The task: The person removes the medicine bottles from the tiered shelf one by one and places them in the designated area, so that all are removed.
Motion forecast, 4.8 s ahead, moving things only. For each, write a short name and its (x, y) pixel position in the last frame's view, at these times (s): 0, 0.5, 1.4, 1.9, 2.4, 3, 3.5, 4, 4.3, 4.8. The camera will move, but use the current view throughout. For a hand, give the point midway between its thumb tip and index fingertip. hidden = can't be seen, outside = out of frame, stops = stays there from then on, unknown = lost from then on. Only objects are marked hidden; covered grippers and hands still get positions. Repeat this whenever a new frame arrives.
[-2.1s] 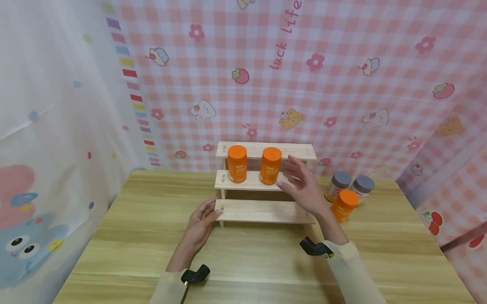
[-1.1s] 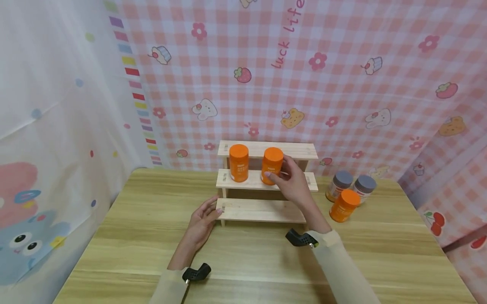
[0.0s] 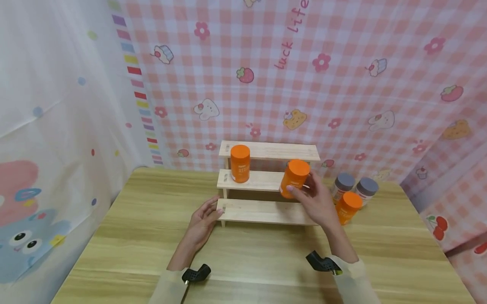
orange medicine bottle: (294, 179) (312, 183) (343, 184) (363, 185) (382, 189) (387, 196) (379, 205) (372, 212) stops
right hand: (289, 175) (305, 180) (335, 178) (355, 179) (374, 183) (377, 190) (368, 199) (363, 205) stops

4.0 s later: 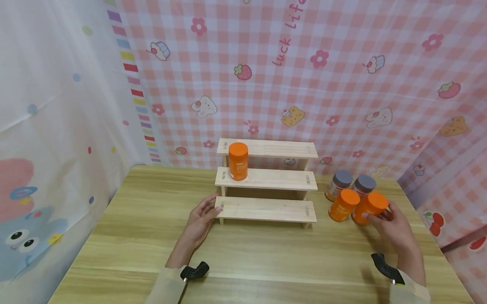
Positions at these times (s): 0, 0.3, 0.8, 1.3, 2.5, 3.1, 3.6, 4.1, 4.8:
right hand: (360, 202) (360, 202) (361, 204) (366, 195) (346, 180) (317, 182) (301, 184) (283, 183) (265, 174)

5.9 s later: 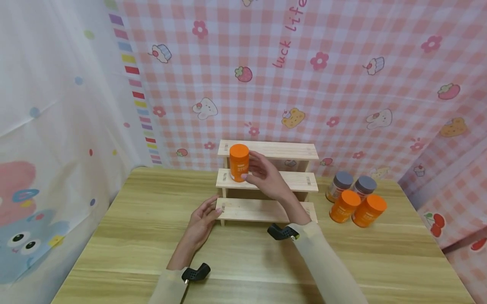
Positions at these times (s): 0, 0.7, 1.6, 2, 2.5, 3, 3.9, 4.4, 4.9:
orange medicine bottle: (239, 163) (239, 163) (247, 167) (255, 170) (270, 175) (285, 178) (318, 183) (337, 197) hidden
right hand: (244, 162) (237, 161) (244, 165) (252, 168) (266, 172) (281, 175) (313, 181) (330, 193) unknown

